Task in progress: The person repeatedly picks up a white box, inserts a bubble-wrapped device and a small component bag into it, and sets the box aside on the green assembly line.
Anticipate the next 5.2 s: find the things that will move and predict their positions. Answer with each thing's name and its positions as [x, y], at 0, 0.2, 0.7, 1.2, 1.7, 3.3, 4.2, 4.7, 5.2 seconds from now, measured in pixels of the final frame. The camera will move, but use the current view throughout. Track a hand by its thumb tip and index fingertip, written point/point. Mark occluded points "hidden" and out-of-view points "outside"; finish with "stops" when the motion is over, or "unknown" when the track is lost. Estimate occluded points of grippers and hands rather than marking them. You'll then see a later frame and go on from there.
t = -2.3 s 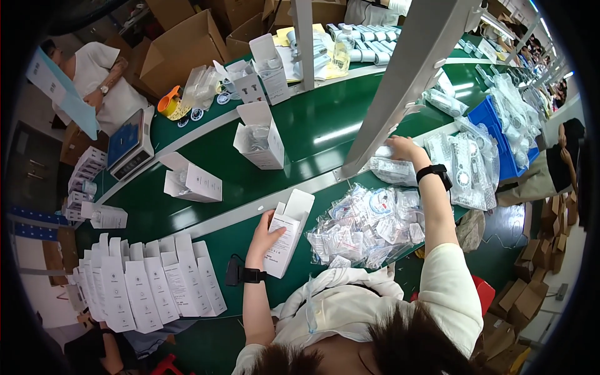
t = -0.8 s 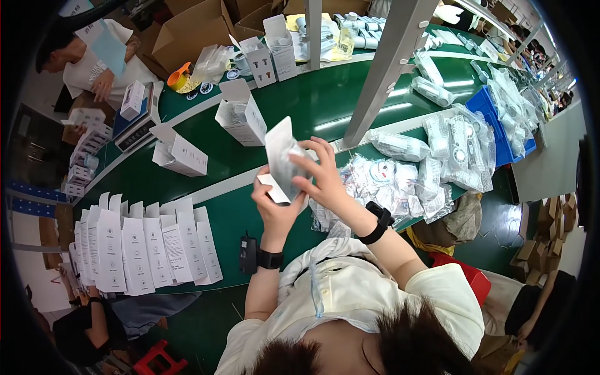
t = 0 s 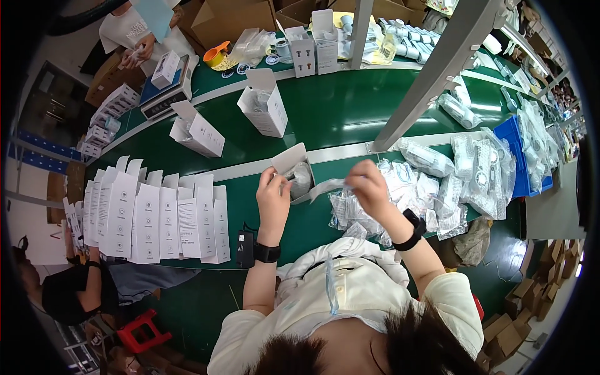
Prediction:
white box: [294, 176] [294, 171] [294, 177] [291, 176] [315, 100] [276, 106] stops
white box: [194, 221] [194, 221] [196, 209] [240, 193] [285, 206] [320, 170] [282, 175] [271, 172] [279, 173]
bubble-wrapped device: [299, 178] [296, 172] [297, 179] [293, 180] [315, 98] [271, 100] stops
bubble-wrapped device: [426, 157] [426, 157] [426, 157] [426, 157] [426, 157] [333, 155] [286, 179] [276, 177] [283, 177]
small component bag: [329, 187] [292, 182] [295, 180] [296, 181] [319, 98] hidden hidden hidden hidden
small component bag: hidden hidden hidden hidden hidden hidden [402, 178] [266, 192] [286, 184]
left hand: [290, 186]/[284, 176] [285, 180]/[281, 175] [209, 215]/[195, 203] [251, 215]/[221, 193] [277, 198]/[255, 182] [336, 194]/[312, 189] [284, 186]/[277, 182] [275, 178]/[269, 179] [225, 231]/[208, 211]
right hand: [350, 186]/[346, 182] [301, 201]/[296, 197] [300, 207]/[294, 197] [306, 195]/[310, 149] [325, 121]/[344, 89] [322, 170]/[332, 148] [404, 178]/[405, 166] [294, 201]/[291, 194] [294, 198]/[291, 153]

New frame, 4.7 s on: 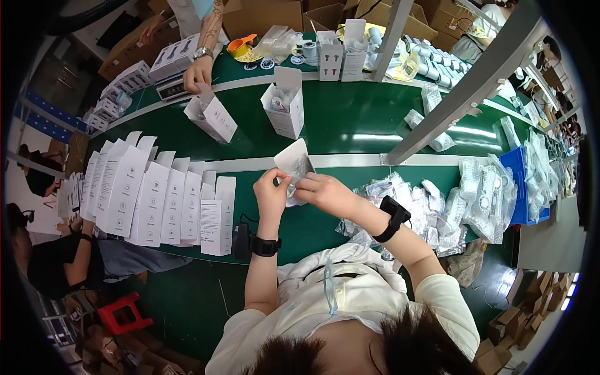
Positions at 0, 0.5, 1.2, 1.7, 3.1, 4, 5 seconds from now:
white box: [296, 169] [301, 171] [227, 119] stops
white box: [212, 222] [207, 210] [298, 208] [308, 173] [321, 189] [319, 189] [334, 105]
bubble-wrapped device: [299, 174] [303, 176] [333, 99] stops
bubble-wrapped device: [428, 130] [428, 130] [428, 130] [395, 122] [333, 191] [315, 193] [334, 99]
small component bag: [296, 187] [309, 183] [333, 107] [333, 107] hidden hidden hidden
small component bag: hidden hidden hidden hidden [395, 187] [318, 193] [331, 109]
left hand: [289, 177]/[283, 177] [226, 224]/[212, 202] [292, 205]/[277, 188] [313, 199]/[292, 173] [320, 212]/[298, 188] [290, 188]/[284, 184] [309, 224]/[294, 200]
right hand: [307, 202]/[305, 195] [304, 199]/[307, 155] [385, 175]/[388, 172] [394, 136]/[387, 116] [400, 187]/[404, 177] [319, 214]/[319, 200] [351, 102]/[364, 85]

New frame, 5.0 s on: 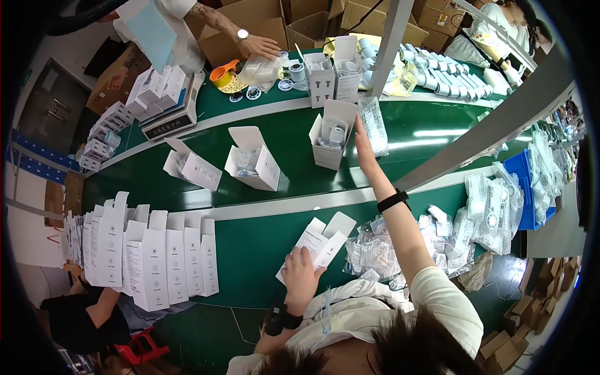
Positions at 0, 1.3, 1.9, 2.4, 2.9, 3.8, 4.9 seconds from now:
white box: [332, 139] [228, 176] stops
white box: [316, 246] [323, 238] [310, 223] [296, 223] [295, 223] [313, 216] [302, 225]
bubble-wrapped device: [332, 134] [297, 152] stops
bubble-wrapped device: [374, 126] [345, 215] [317, 232] [302, 233] [294, 232] [315, 221] [301, 231]
small component bag: hidden hidden [399, 217] [406, 221] hidden hidden [297, 240]
left hand: [315, 265]/[298, 243] [342, 248]/[315, 233] [323, 242]/[295, 233] [285, 242]/[269, 230] [278, 243]/[263, 230] [290, 230]/[276, 222] [287, 228]/[283, 227]
right hand: [350, 132]/[363, 110] [343, 239]/[362, 203] [397, 229]/[403, 217] [401, 226]/[399, 211] [329, 242]/[306, 224] [327, 232]/[329, 220] [310, 242]/[307, 229]

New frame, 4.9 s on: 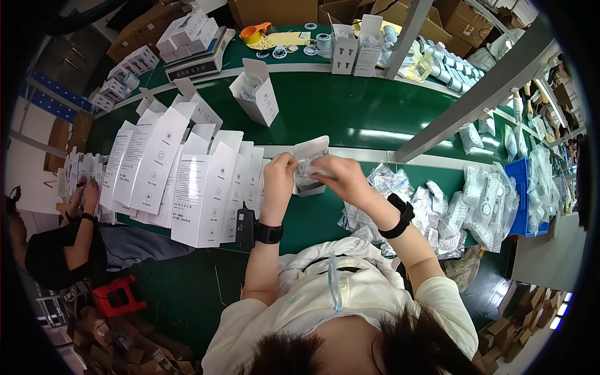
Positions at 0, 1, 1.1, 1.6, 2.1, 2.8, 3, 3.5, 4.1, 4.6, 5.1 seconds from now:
white box: [310, 167] [332, 125] [356, 103] [338, 97] stops
white box: [204, 192] [280, 162] [299, 170] [308, 191] [329, 166] [332, 156] [330, 160] [323, 166] [319, 165] [343, 144] [333, 86]
white box: hidden hidden hidden hidden [224, 195] [224, 195] [224, 195] [224, 195] [224, 195] [224, 195] [248, 181]
bubble-wrapped device: [308, 172] [332, 128] [358, 101] [331, 91] stops
bubble-wrapped device: [455, 214] [455, 214] [455, 214] [457, 207] [456, 201] [362, 141] [338, 164] [327, 172] [321, 171] [343, 146] [336, 82]
small component bag: [307, 172] [333, 132] [356, 107] hidden hidden hidden hidden hidden hidden hidden hidden
small component bag: hidden hidden hidden hidden hidden hidden hidden [381, 176] [316, 174] [341, 158] [335, 97]
left hand: [296, 166]/[292, 164] [288, 208]/[255, 165] [306, 204]/[279, 167] [310, 172]/[294, 152] [322, 181]/[307, 152] [344, 185]/[317, 169] [339, 187]/[313, 173] [323, 189]/[307, 170] [303, 169]/[299, 168] [293, 176]/[272, 154] [262, 213]/[235, 175]
right hand: [318, 176]/[318, 161] [328, 150]/[360, 112] [345, 123]/[382, 96] [439, 198]/[447, 200] [450, 213]/[468, 202] [340, 153]/[377, 131] [345, 174]/[347, 153] [381, 179]/[385, 163] [316, 198]/[309, 185] [340, 172]/[363, 128] [356, 109]/[373, 87]

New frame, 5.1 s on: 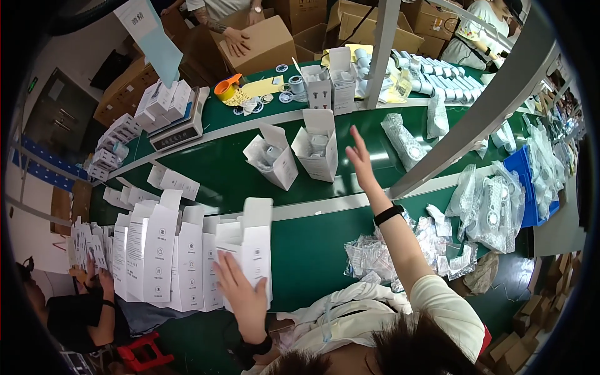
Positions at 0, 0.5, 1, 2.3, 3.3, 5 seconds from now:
white box: [246, 255] [315, 250] [312, 253] [330, 216] [316, 230] [262, 195]
white box: hidden [239, 266] [239, 266] [239, 266] [239, 266] [306, 270]
bubble-wrapped device: [402, 141] [396, 147] [365, 179] [372, 255] [325, 243] [270, 197]
small component bag: hidden hidden hidden hidden [350, 251] [271, 208]
left hand: [265, 282]/[230, 253] [324, 270]/[303, 245] [319, 245]/[298, 226] [345, 242]/[319, 235] [307, 238]/[301, 236] [318, 289]/[292, 266]
right hand: [340, 155]/[353, 126] [380, 137]/[387, 125] [357, 154]/[361, 142] [356, 229]/[358, 214] [360, 232]/[360, 228] [272, 217]/[273, 171]

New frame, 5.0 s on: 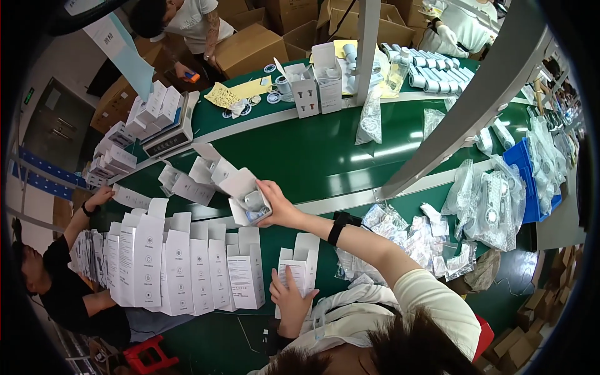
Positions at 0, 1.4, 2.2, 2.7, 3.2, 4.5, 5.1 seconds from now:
white box: [296, 272] [329, 250] [309, 222] [297, 234] [302, 230] [283, 187] [283, 187]
white box: [246, 274] [246, 274] [246, 274] [246, 274] [246, 274] [257, 271] [290, 274]
bubble-wrapped device: [369, 118] [358, 181] [315, 226] [303, 235] [305, 238] [286, 186] [286, 186]
bubble-wrapped device: [432, 123] [432, 123] [432, 123] [432, 123] [432, 123] [432, 123] [346, 157]
small component bag: hidden hidden hidden [370, 220] [299, 239] [287, 198] [287, 198]
left hand: [309, 291]/[281, 268] [332, 252]/[312, 220] [322, 245]/[292, 237] [300, 251]/[292, 251] [285, 233]/[280, 236] [271, 280]/[245, 261] [295, 271]/[279, 249]
right hand: [261, 220]/[260, 174] [369, 175]/[382, 154] [342, 228]/[336, 214] [370, 217]/[368, 212] [320, 246]/[309, 243] [338, 149]/[351, 129] [349, 153]/[360, 127]

